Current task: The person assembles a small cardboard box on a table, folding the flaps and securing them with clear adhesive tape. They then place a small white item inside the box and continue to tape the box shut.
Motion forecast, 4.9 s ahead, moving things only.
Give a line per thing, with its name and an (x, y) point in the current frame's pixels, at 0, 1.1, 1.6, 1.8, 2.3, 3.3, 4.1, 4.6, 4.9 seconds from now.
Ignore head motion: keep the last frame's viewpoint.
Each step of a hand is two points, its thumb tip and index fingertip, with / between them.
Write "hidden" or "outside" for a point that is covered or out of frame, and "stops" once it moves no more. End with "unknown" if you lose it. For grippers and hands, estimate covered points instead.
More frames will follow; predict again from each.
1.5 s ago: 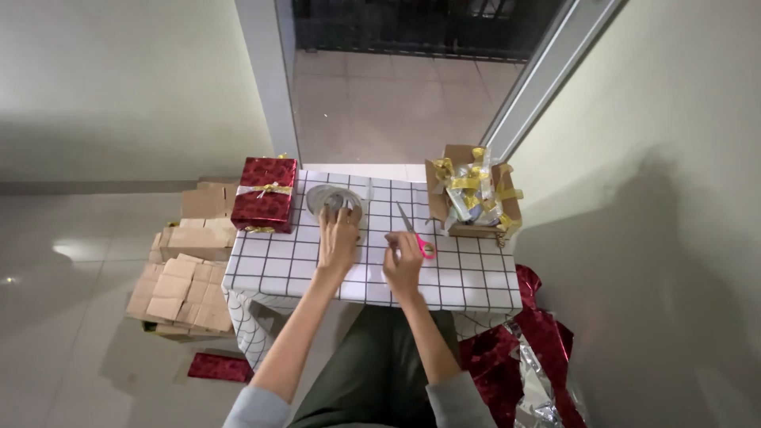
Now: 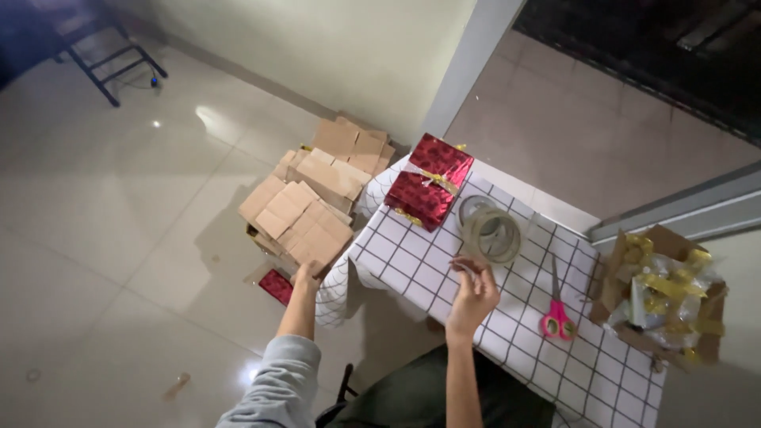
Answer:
small brown cardboard box: (304, 228) (305, 213) (396, 127) (527, 197) (652, 318) (535, 278) (581, 337) (603, 359) (623, 356)
wide roll of clear tape: (492, 234) (492, 234) (492, 234) (492, 234) (492, 234) (492, 234) (492, 234) (490, 232) (485, 216)
pink-handled scissors: (556, 309) (556, 309) (556, 309) (556, 309) (560, 307) (567, 304) (626, 374) outside outside
left hand: (315, 256)/(303, 271) (320, 232)/(311, 241) (387, 222)/(373, 207) (460, 270)/(454, 249) (523, 329)/(532, 292) (524, 301)/(521, 269) (573, 330)/(566, 312) (524, 257)/(534, 249) (517, 242)/(528, 233)
right hand: (457, 271)/(457, 260) (482, 284)/(484, 272) (523, 294)/(533, 280) (566, 313)/(605, 290) (607, 354)/(652, 344) (541, 313)/(559, 297) (616, 377)/(622, 357) (597, 379)/(633, 335) (611, 378)/(645, 331)

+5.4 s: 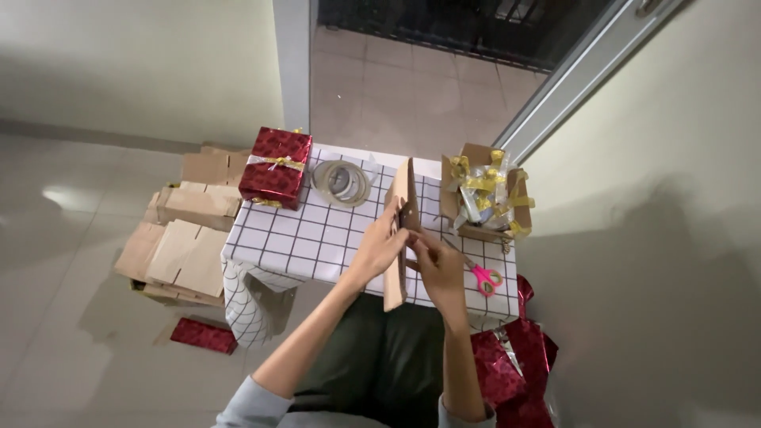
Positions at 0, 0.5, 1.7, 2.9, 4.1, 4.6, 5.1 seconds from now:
left hand: (411, 232)/(401, 197) (404, 230)/(398, 187) (376, 209)/(397, 174) (378, 266)/(374, 257) (386, 246)/(391, 198) (402, 253)/(408, 220) (405, 274)/(400, 211)
right hand: (412, 238)/(407, 232) (413, 242)/(420, 235) (442, 243)/(445, 230) (425, 257)/(429, 258) (408, 231)/(413, 200) (405, 231)/(406, 202) (405, 228)/(412, 193)

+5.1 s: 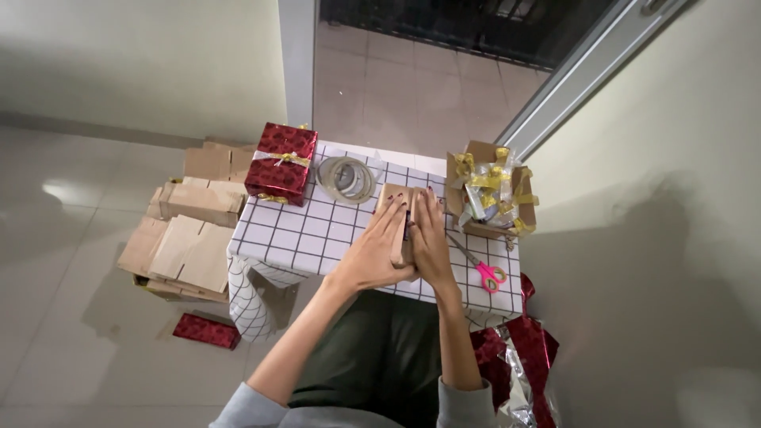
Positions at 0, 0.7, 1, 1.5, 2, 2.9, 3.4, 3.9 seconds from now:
wide roll of clear tape: (345, 178) (345, 178) (345, 178) (345, 178) (345, 178) (338, 179) (340, 174) (397, 153)
left hand: (411, 272)/(406, 210) (400, 231)/(403, 200) (404, 230)/(389, 183) (403, 222)/(390, 185) (407, 224)/(410, 200) (415, 248)/(411, 223) (414, 254)/(417, 216) (420, 240)/(418, 208)
right hand: (411, 227)/(417, 192) (408, 230)/(434, 198) (403, 232)/(433, 198) (405, 218)/(430, 194) (406, 220)/(428, 197) (334, 201)/(337, 162) (332, 193)/(343, 153) (398, 167)/(424, 136)

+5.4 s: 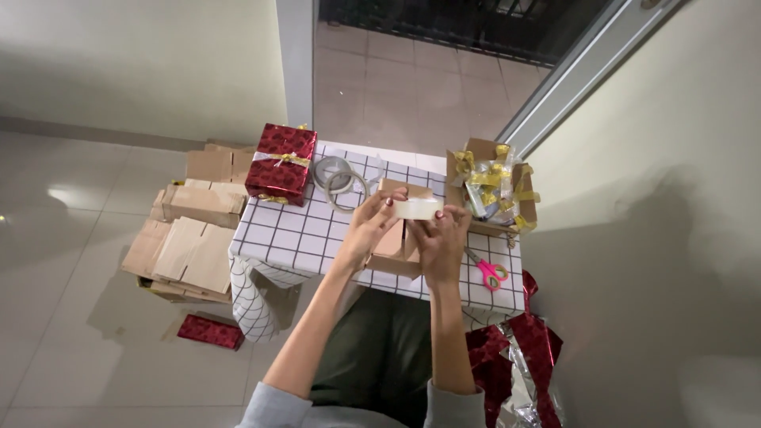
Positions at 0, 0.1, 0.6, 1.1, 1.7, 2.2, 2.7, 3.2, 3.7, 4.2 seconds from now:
left hand: (394, 198)/(403, 196) (390, 195)/(401, 193) (411, 205)/(408, 183) (405, 190)/(401, 172) (420, 202)/(413, 180) (417, 195)/(411, 178) (416, 191)/(410, 177) (400, 183)/(401, 177) (420, 197)/(415, 184) (436, 224)/(440, 195)
right hand: (428, 213)/(446, 198) (428, 213)/(443, 199) (425, 215)/(428, 217) (408, 227)/(414, 210) (417, 227)/(421, 216) (417, 227)/(417, 212) (418, 222)/(413, 212) (408, 232)/(412, 214) (431, 225)/(429, 222) (431, 222)/(425, 220)

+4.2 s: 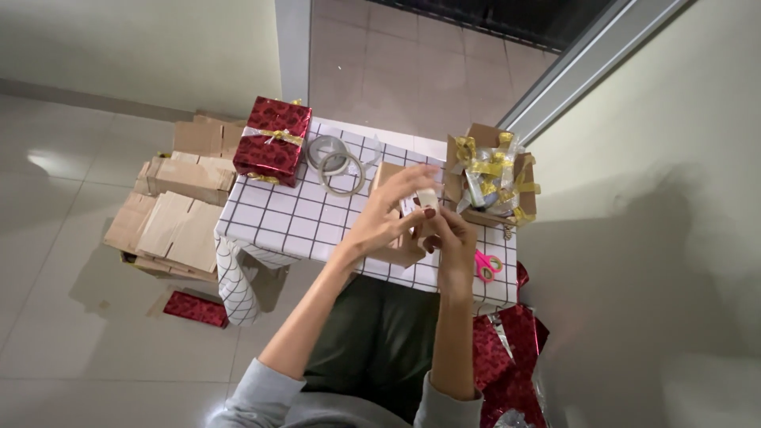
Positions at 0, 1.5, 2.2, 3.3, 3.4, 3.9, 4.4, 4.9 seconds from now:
wide roll of clear tape: (423, 203) (411, 192) (412, 195) (419, 195) (416, 194) stops
left hand: (435, 212)/(441, 181) (408, 174)/(419, 163) (415, 174)/(424, 160) (435, 199)/(431, 174) (432, 194)/(432, 174) (425, 174)/(427, 157) (427, 184)/(423, 161) (431, 197)/(424, 157)
right hand: (430, 209)/(423, 206) (415, 208)/(415, 208) (413, 212)/(417, 199) (423, 209)/(425, 207) (421, 211)/(424, 206) (417, 213)/(425, 206) (414, 219)/(421, 209) (417, 211)/(422, 207)

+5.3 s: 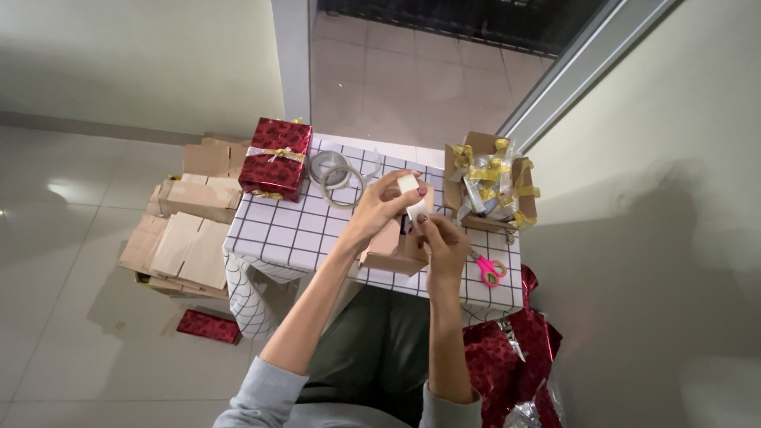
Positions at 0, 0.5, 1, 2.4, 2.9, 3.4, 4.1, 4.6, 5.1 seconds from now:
left hand: (429, 196)/(422, 173) (418, 186)/(417, 176) (426, 207)/(419, 172) (414, 178)/(419, 174) (412, 179)/(417, 174) (426, 203)/(417, 168) (420, 189)/(418, 171) (431, 212)/(423, 164) (424, 199)/(420, 172)
right hand: (419, 217)/(418, 221) (415, 221)/(421, 212) (414, 222)/(422, 216) (413, 233)/(422, 214) (414, 221)/(416, 217) (414, 224)/(423, 210) (415, 215)/(416, 214) (420, 220)/(428, 208) (417, 222)/(421, 217)

